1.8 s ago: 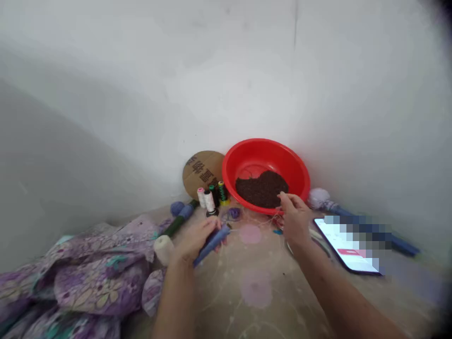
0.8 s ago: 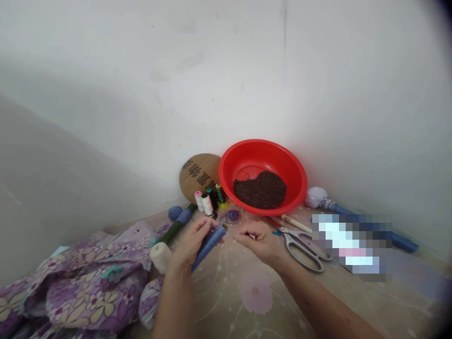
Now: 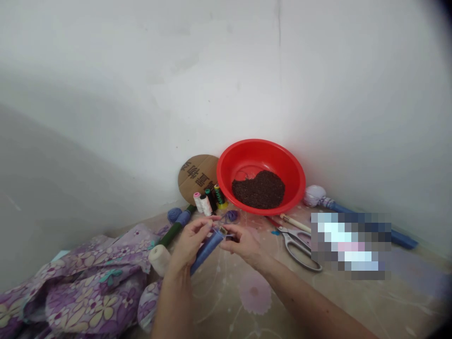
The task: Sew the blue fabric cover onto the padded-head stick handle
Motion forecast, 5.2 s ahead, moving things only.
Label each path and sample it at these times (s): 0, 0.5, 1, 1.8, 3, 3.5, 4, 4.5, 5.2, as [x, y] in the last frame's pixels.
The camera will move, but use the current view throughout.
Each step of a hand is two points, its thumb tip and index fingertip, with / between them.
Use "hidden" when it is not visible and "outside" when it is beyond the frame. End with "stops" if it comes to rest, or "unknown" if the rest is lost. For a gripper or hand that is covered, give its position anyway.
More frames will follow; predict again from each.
blue-handled stick with floral padded head: [198, 260] [196, 262] [198, 263] [202, 259] [206, 259] [199, 262] [183, 270] [187, 266] [173, 269]
sewing needle with white thread: [223, 232] [221, 232] [223, 231] [225, 228] [230, 275] [240, 242] [262, 216] [239, 229] [233, 235]
left hand: [211, 225]/[215, 228] [211, 230]/[214, 230] [219, 230]/[223, 226] [219, 220]/[221, 230] [222, 220]/[224, 231] [217, 218]/[216, 228] [200, 226]/[200, 236] [197, 223]/[206, 232] [189, 219]/[190, 229]
right hand: [222, 245]/[217, 230] [222, 242]/[217, 231] [221, 242]/[217, 233] [231, 242]/[227, 229] [234, 280]/[231, 273] [247, 242]/[242, 244] [265, 217]/[260, 217] [244, 231]/[239, 230] [240, 254]/[236, 256]

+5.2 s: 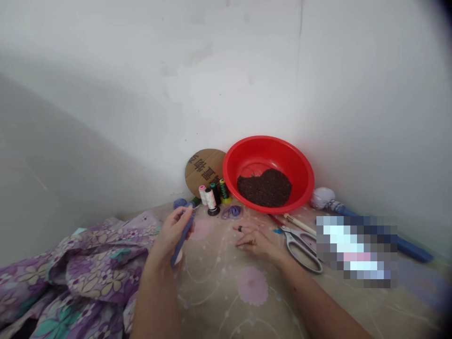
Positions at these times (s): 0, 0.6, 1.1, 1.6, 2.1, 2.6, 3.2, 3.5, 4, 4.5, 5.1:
blue-handled stick with floral padded head: [176, 253] [154, 259] [167, 256] [191, 256] [197, 256] [197, 258] [196, 259] [196, 257] [195, 253] [193, 253] [190, 253]
large silver scissors: [295, 241] [295, 241] [295, 241] [295, 241] [295, 241] [295, 241] [295, 241] [295, 241] [296, 239] [299, 256] [256, 280]
sewing needle with white thread: [235, 229] [251, 221] [246, 232] [242, 229] [222, 223] [223, 225] [262, 223] hidden hidden hidden hidden
left hand: [193, 209]/[194, 219] [162, 210]/[165, 215] [182, 208]/[183, 216] [204, 212]/[211, 226] [217, 221]/[220, 226] [218, 226]/[217, 222] [221, 225]/[221, 224] [217, 221]/[218, 222] [213, 218]/[214, 218] [211, 217]/[209, 219] [206, 218]/[205, 218]
right hand: [240, 248]/[236, 249] [255, 221]/[250, 221] [248, 242]/[245, 240] [245, 231]/[242, 229] [226, 225]/[223, 227] [228, 228]/[224, 232] [267, 230]/[262, 225] [296, 241]/[289, 226] [298, 240]/[292, 218] [291, 261]/[283, 245] [262, 266]/[242, 284]

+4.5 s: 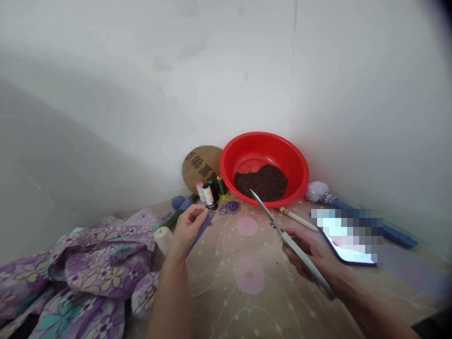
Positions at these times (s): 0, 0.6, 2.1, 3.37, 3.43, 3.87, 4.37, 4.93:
large silver scissors: [291, 243] [252, 267] [243, 264] hidden hidden [274, 239] [272, 240] [278, 240]
left hand: [208, 211]/[207, 213] [203, 212]/[203, 213] [203, 215]/[202, 218] [201, 214]/[199, 218] [201, 213]/[199, 217] [201, 212]/[199, 218] [201, 213]/[201, 218] [205, 213]/[206, 219]
right hand: [285, 250]/[278, 236] [258, 256]/[239, 273] [245, 255]/[232, 268] unknown

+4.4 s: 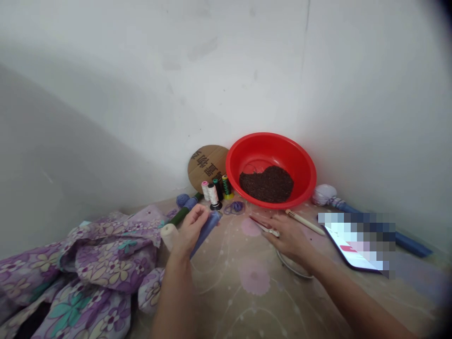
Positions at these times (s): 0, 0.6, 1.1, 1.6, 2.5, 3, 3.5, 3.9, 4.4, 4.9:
blue-handled stick with floral padded head: [196, 247] [200, 247] [194, 255] [197, 253] [203, 248] [204, 248] [204, 251] [199, 257] stops
left hand: [209, 212]/[208, 217] [212, 212]/[212, 218] [209, 204]/[209, 214] [236, 209]/[240, 218] [213, 213]/[218, 218] [212, 214]/[211, 221] [213, 209]/[213, 220] [221, 213]/[218, 204] [216, 212]/[215, 206] [216, 219]/[217, 213]
right hand: [266, 233]/[259, 221] [223, 223]/[220, 214] [226, 224]/[223, 215] unknown

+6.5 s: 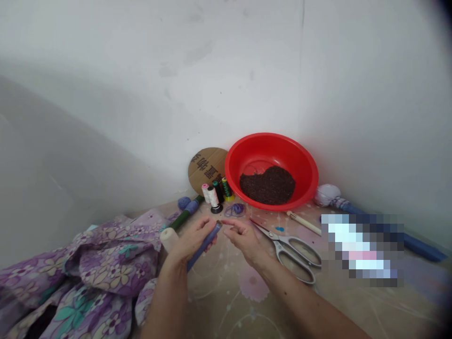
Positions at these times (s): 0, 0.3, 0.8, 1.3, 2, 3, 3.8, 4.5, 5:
blue-handled stick with floral padded head: [196, 257] [195, 255] [196, 254] [190, 252] [191, 252] [178, 254] [194, 267] [201, 271] [200, 261]
sewing needle with white thread: [222, 225] [222, 228] [221, 226] [224, 230] [223, 231] [239, 216] [238, 217] [221, 215] [246, 210]
left hand: [216, 221]/[218, 230] [218, 221]/[220, 230] [217, 218]/[219, 229] [210, 216]/[212, 228] [210, 218]/[212, 229] [159, 207]/[171, 204] [172, 209]/[186, 209] [187, 204]/[198, 207] [168, 218]/[177, 220]
right hand: [226, 232]/[222, 223] [224, 234]/[219, 222] [224, 231]/[218, 224] [227, 230]/[228, 238] [227, 230]/[229, 239] [242, 218]/[241, 221] [242, 218]/[240, 220] [229, 216]/[225, 217] [252, 211]/[251, 214]

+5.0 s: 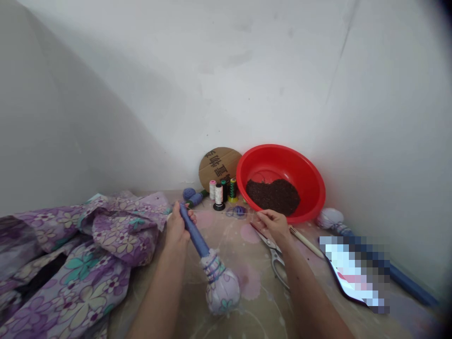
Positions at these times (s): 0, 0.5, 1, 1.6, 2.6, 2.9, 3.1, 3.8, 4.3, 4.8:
blue-handled stick with floral padded head: [202, 248] [211, 253] [207, 266] [197, 264] [198, 267] [195, 277] [193, 279] [201, 266] stops
sewing needle with white thread: [253, 212] [229, 215] [221, 223] [241, 238] [279, 205] [297, 198] [297, 198] [253, 236] [233, 253] [241, 242]
left hand: [181, 201]/[188, 205] [194, 197]/[202, 202] [203, 199]/[210, 206] [189, 201]/[196, 207] [193, 203]/[200, 208] [209, 206]/[216, 214] [220, 213]/[226, 223] [229, 225]/[235, 247] [233, 233]/[234, 244] [230, 229]/[229, 239]
right hand: [259, 214]/[256, 217] [236, 222]/[231, 215] [224, 223]/[224, 229] [247, 239]/[250, 252] [289, 197]/[288, 201] [302, 195]/[300, 198] [299, 197]/[297, 200] [254, 235]/[257, 244] [234, 256]/[236, 260] [242, 248]/[239, 243]

